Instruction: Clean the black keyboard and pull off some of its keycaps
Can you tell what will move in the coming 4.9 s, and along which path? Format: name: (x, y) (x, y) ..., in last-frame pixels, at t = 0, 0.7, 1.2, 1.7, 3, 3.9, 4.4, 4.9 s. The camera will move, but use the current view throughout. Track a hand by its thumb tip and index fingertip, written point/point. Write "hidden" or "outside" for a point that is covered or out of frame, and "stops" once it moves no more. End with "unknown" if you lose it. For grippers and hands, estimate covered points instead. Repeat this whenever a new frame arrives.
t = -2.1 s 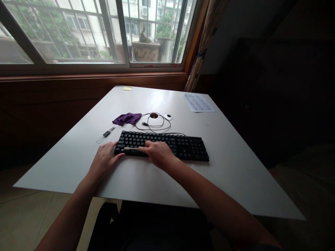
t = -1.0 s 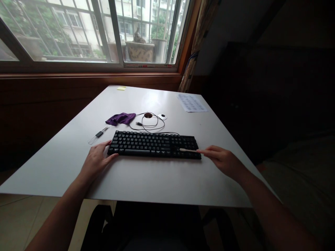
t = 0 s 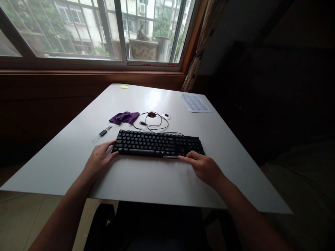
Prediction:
pale toothbrush: (175, 158) (201, 152) (218, 153) (225, 156) (202, 142) stops
purple cloth: (125, 118) (125, 118) (125, 118) (125, 118) (126, 116) (148, 118) (159, 131) (164, 143)
left hand: (118, 151)/(117, 141) (118, 151)/(117, 141) (118, 151)/(117, 141) (118, 151)/(116, 141) (120, 121)/(117, 119) (143, 115)/(142, 114) (155, 134)/(155, 131) (159, 149)/(163, 138)
right hand: (194, 163)/(179, 157) (217, 157)/(206, 153) (231, 157)/(222, 154) (237, 160)/(229, 156) (209, 146)/(207, 138) (202, 141)/(198, 137) (168, 139)/(166, 137) (172, 144)/(168, 140)

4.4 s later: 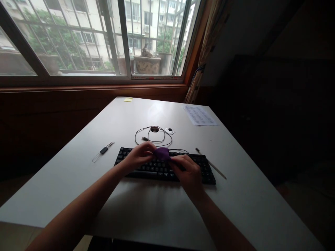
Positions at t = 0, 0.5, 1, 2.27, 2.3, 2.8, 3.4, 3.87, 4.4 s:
purple cloth: (162, 153) (167, 166) (162, 165) (130, 150) (133, 150) (164, 153) (176, 149) (122, 150) (147, 152)
left hand: (157, 158)/(157, 153) (162, 174)/(166, 160) (161, 165)/(161, 162) (122, 175)/(120, 147) stops
right hand: (171, 163)/(169, 160) (176, 167)/(172, 163) (166, 174)/(167, 165) (134, 152)/(134, 153) (136, 152)/(136, 153) (166, 155)/(164, 155) (179, 151)/(177, 150) (126, 152)/(126, 151) (151, 153)/(149, 154)

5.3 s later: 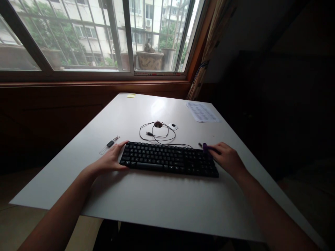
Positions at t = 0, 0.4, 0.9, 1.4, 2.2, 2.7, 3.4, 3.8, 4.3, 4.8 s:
purple cloth: (206, 149) (153, 147) (126, 147) (148, 149) (213, 157) (202, 151) (126, 151) (144, 154) (184, 157) (225, 154)
right hand: (209, 149)/(206, 147) (157, 149)/(153, 147) (130, 149)/(129, 148) (151, 150)/(148, 149) (217, 159)/(213, 158) (206, 154)/(202, 151) (129, 154)/(128, 153) (148, 156)/(145, 155) (192, 161)/(185, 159) (230, 154)/(223, 152)

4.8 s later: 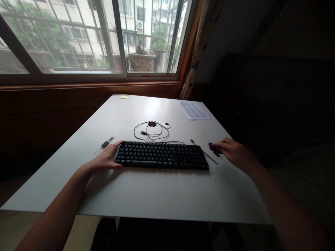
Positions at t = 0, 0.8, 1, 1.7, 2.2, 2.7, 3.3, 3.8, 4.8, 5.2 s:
purple cloth: (214, 148) (171, 157) (190, 156) (198, 154) (207, 157) (198, 156) (199, 157) (208, 156) (200, 155) (199, 155)
right hand: (217, 147)/(211, 146) (177, 161)/(172, 160) (196, 161)/(190, 159) (204, 159)/(198, 155) (213, 161)/(207, 158) (207, 159)/(198, 158) (203, 159)/(198, 158) (214, 159)/(208, 156) (204, 160)/(200, 155) (202, 159)/(198, 155)

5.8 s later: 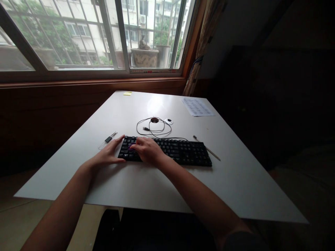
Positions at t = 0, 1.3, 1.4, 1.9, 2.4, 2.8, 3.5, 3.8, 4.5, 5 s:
purple cloth: (132, 147) (171, 153) (176, 152) (145, 145) (140, 147) (138, 148) (142, 143) (139, 147) stops
right hand: (135, 149)/(131, 148) (179, 156)/(171, 156) (183, 155)/(176, 155) (148, 147)/(144, 146) (142, 149)/(141, 151) (141, 149)/(138, 151) (145, 144)/(141, 144) (142, 151)/(140, 150) stops

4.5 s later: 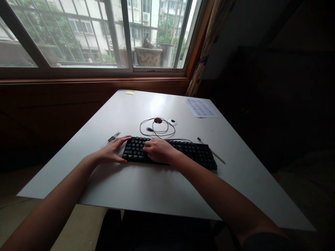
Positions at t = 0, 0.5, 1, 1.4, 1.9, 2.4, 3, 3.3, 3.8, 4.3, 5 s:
purple cloth: (144, 149) (142, 149) (157, 146) (160, 146) (154, 149) (155, 148) (143, 146) (127, 151) (157, 156) (199, 160) (196, 159)
right hand: (147, 152)/(145, 152) (146, 152)/(144, 153) (161, 150)/(155, 148) (161, 151)/(157, 148) (158, 152)/(155, 148) (159, 153)/(156, 150) (149, 148)/(144, 147) (129, 160)/(128, 161) (160, 163)/(156, 164) (206, 165)/(202, 164) (196, 166)/(194, 159)

